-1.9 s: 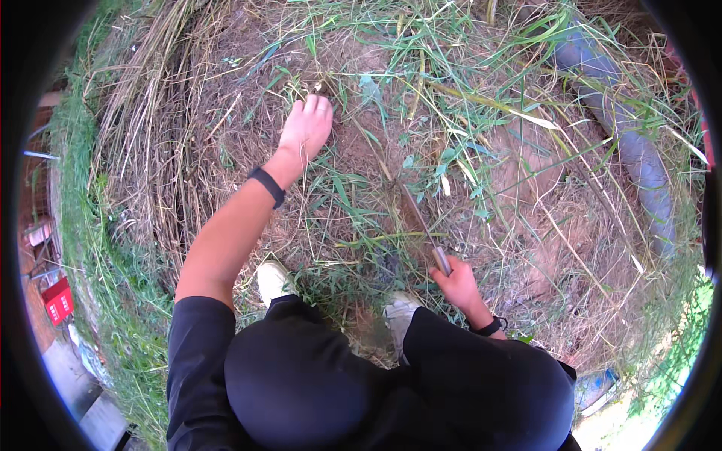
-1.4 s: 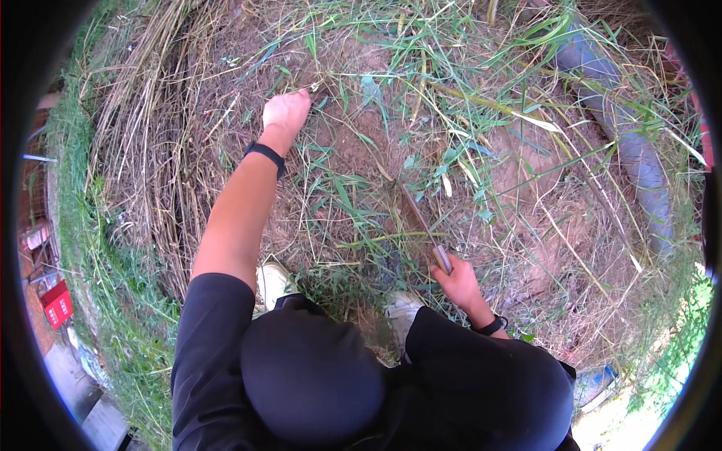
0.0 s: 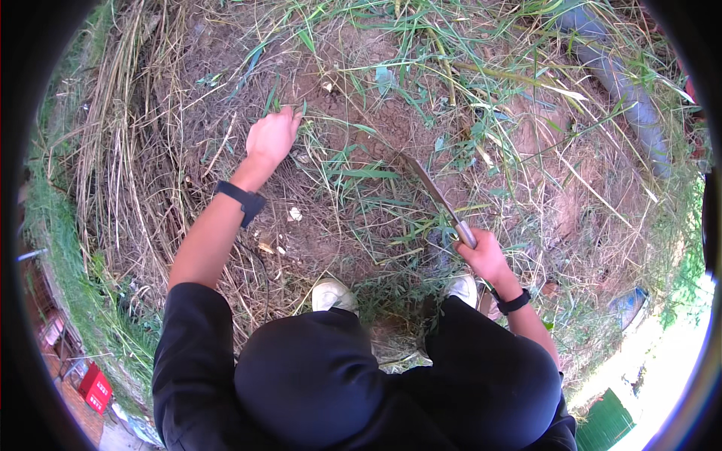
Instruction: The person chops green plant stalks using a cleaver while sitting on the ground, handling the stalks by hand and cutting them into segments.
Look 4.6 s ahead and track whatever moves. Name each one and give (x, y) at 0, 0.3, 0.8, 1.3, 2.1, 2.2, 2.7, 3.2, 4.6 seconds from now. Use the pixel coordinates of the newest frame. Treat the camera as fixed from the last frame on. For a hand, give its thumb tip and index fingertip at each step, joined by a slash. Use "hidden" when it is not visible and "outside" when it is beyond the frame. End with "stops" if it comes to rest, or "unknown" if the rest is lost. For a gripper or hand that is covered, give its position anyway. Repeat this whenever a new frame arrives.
cleaver with wooden handle: (437, 198) (430, 195) (434, 207) (440, 215) (423, 182) (425, 181) (421, 183) (447, 189) (451, 205)
weed clump with roots: (282, 109) (279, 133) (264, 196) (275, 250) (190, 331) (193, 323) hidden hidden hidden
left hand: (297, 114)/(283, 121) (287, 138)/(273, 145) (270, 206)/(258, 212) (266, 267)/(255, 271) (195, 359)/(188, 346) (198, 354)/(193, 339) outside (363, 126)/(363, 123) (311, 97)/(310, 100)
right hand: (458, 246)/(466, 249) (451, 244)/(460, 246) (457, 253)/(458, 249) (467, 255)/(470, 252) (446, 226)/(454, 229) (448, 228)/(455, 231) (440, 228)/(447, 231) (457, 242)/(463, 247) (463, 256)/(465, 255)

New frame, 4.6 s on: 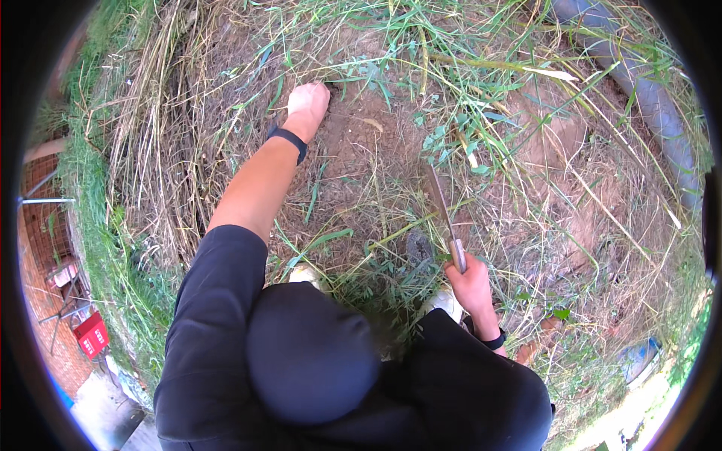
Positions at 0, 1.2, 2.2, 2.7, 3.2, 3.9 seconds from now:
short rooted stalk stub: (327, 89) (297, 92) (310, 96) stops
left hand: (316, 94)/(317, 97) (307, 103)/(304, 96) (321, 98)/(313, 101) (320, 94)/(309, 111) (315, 99)/(320, 109) (313, 104)/(317, 115)

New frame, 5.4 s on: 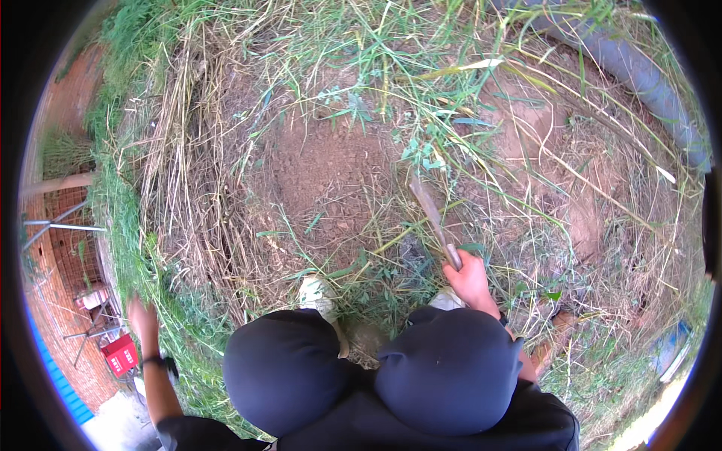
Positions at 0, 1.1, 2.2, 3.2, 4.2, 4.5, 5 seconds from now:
cleaver with wooden handle: (432, 218) (453, 240) (462, 253) (486, 187) (478, 225) (469, 235) (670, 124)
long thin green stalk: hidden (352, 97) (367, 129) hidden hidden hidden hidden
short thick yellow-green stalk: (439, 160) (439, 160) (439, 160) (439, 160) (418, 148) (413, 147) (402, 148)
left hand: (146, 304)/(133, 293) (348, 92)/(341, 99) (387, 185)/(368, 182) (169, 251)/(158, 235) (397, 187)/(399, 183) stops
right hand: (446, 265)/(455, 267) (464, 303)/(470, 296) (457, 301)/(461, 298) (457, 255)/(460, 262) (466, 276)/(470, 277) (465, 283)/(471, 288) (554, 191)/(551, 209)

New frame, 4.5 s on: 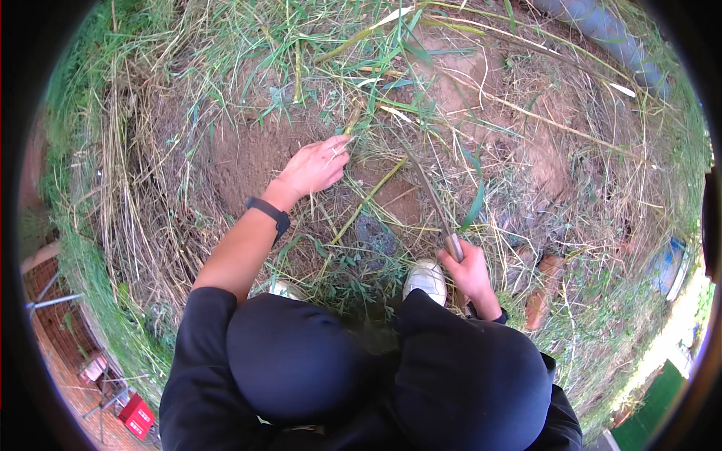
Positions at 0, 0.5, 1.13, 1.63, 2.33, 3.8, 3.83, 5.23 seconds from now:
cleaver with wooden handle: (433, 201) (617, 12) (451, 49) (434, 117) (433, 164) (308, 157) (308, 156) (484, 160)
short thick yellow-green stalk: (352, 122) (340, 125) (321, 139) (321, 139) (321, 139) (368, 139) (367, 138) hidden
left hand: (340, 169)/(342, 160) (342, 169)/(345, 163) (299, 210)/(290, 194) (308, 207)/(295, 189) (301, 210)/(293, 197) (293, 203)/(291, 211) (290, 204)/(289, 211) (412, 160)/(411, 143)
right hand: (439, 251)/(448, 255) (501, 120)/(504, 142) (452, 161)/(455, 165) (441, 177)/(446, 185) (442, 229)/(454, 235) (369, 149)/(380, 165) (367, 151)/(377, 168) (453, 180)/(453, 179)

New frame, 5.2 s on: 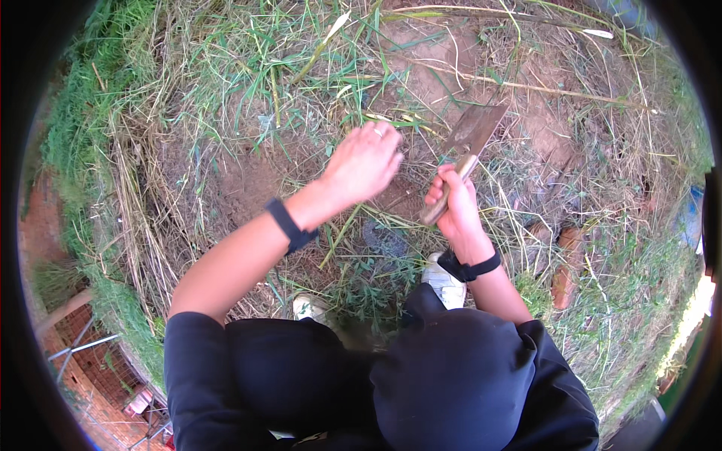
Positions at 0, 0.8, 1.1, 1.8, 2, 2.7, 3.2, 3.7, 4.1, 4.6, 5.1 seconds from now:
cleaver with wooden handle: (470, 141) (454, 150) (453, 148) (437, 147) (434, 147) (436, 152) (437, 156) (421, 143) hidden (376, 119) hidden
short thick yellow-green stalk: hidden (368, 135) (360, 147) (361, 137) (352, 150) (333, 123) (340, 121) (338, 126) (328, 154) stops
left hand: (396, 158)/(392, 141) (381, 111)/(363, 119) (360, 129)/(344, 110) (361, 121)/(358, 129) (351, 133)/(343, 137) (326, 137)/(317, 127) (333, 139)/(323, 128) (331, 163)/(345, 138) (324, 171)/(327, 149) (293, 167)/(287, 160) (285, 166)/(283, 164)
right hand: (443, 169)/(444, 167) (434, 198)/(438, 199) (435, 201)/(437, 202) (425, 201)/(427, 198) (424, 200)/(425, 197) (431, 206)/(432, 203) (433, 213)/(432, 207) (435, 195)/(446, 208) outside/(532, 3) (391, 159)/(404, 171) unknown

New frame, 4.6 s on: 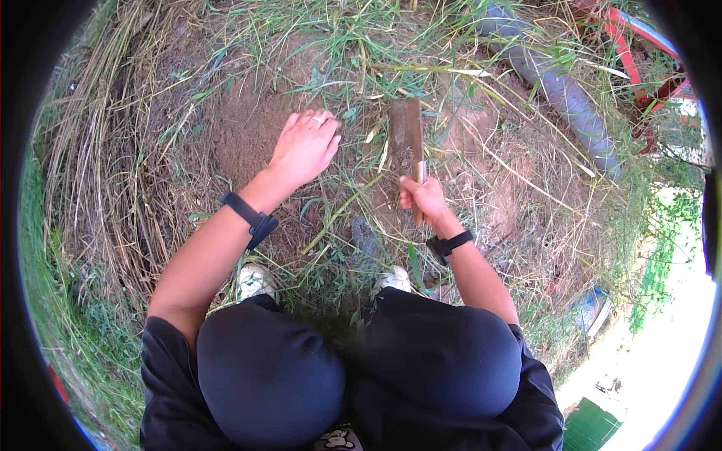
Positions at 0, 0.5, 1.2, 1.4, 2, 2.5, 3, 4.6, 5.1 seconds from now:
cleaver with wooden handle: (408, 141) (698, 223) (524, 87) (695, 197) (396, 168) (406, 193) (396, 190) (419, 166) (421, 201)
short thick yellow-green stalk: (385, 149) (385, 149) (385, 149) (385, 149) (385, 149) (385, 149) (364, 150) hidden hidden
long stalk with pale tip: (434, 69) (434, 69) (434, 69) (434, 69) (434, 69) (434, 69) (434, 69) (434, 69) (387, 34)
left hand: (333, 138)/(332, 128) (317, 132)/(314, 129) (313, 134)/(309, 132) (316, 134)/(311, 133) (339, 135)/(333, 127) (358, 139)/(350, 153) (347, 165)/(349, 169) (175, 143)/(174, 125) (361, 65)/(357, 61)
right hand: (401, 177)/(408, 191) (679, 156)/(662, 171) (495, 161)/(496, 176) (670, 144)/(657, 168) (403, 221)/(408, 228) (395, 243)/(400, 247) (387, 240)/(392, 246) (411, 211)/(412, 219) (408, 241)/(410, 246)

